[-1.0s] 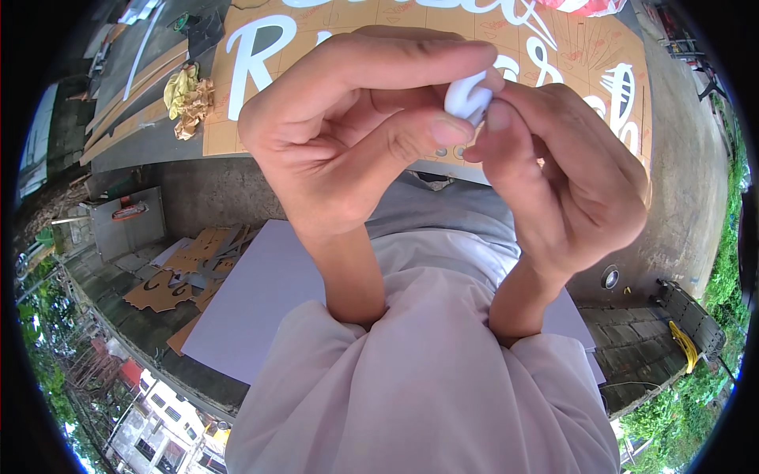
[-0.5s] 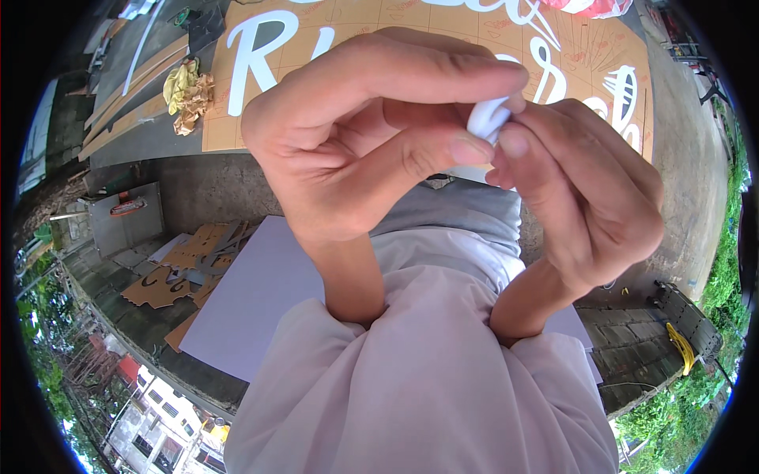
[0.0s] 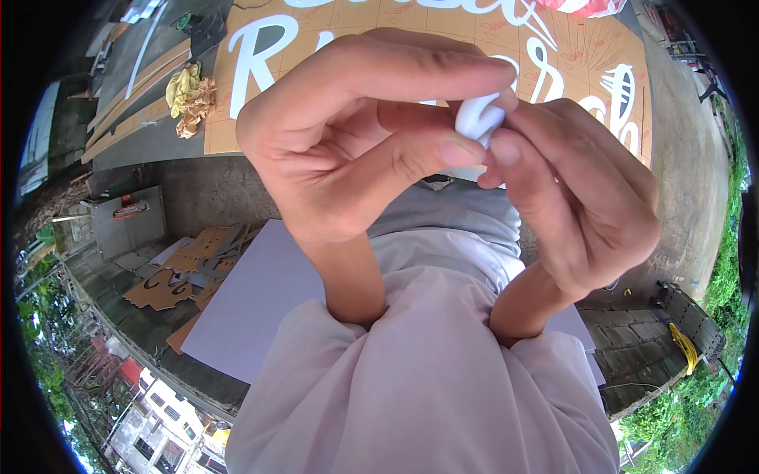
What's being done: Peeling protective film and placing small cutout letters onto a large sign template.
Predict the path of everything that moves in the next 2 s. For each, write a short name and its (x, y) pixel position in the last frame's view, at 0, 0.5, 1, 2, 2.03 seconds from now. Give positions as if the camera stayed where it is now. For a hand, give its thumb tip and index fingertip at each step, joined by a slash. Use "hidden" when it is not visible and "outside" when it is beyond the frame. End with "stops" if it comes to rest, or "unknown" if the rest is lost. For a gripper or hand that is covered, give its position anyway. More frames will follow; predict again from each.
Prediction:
left hand: (466, 144)/(469, 41) (461, 131)/(460, 36) (465, 128)/(460, 37) (477, 148)/(479, 71) (476, 151)/(478, 74)
right hand: (509, 134)/(508, 92) (508, 136)/(507, 94) (511, 128)/(508, 93) (502, 131)/(503, 110) (505, 126)/(500, 109)

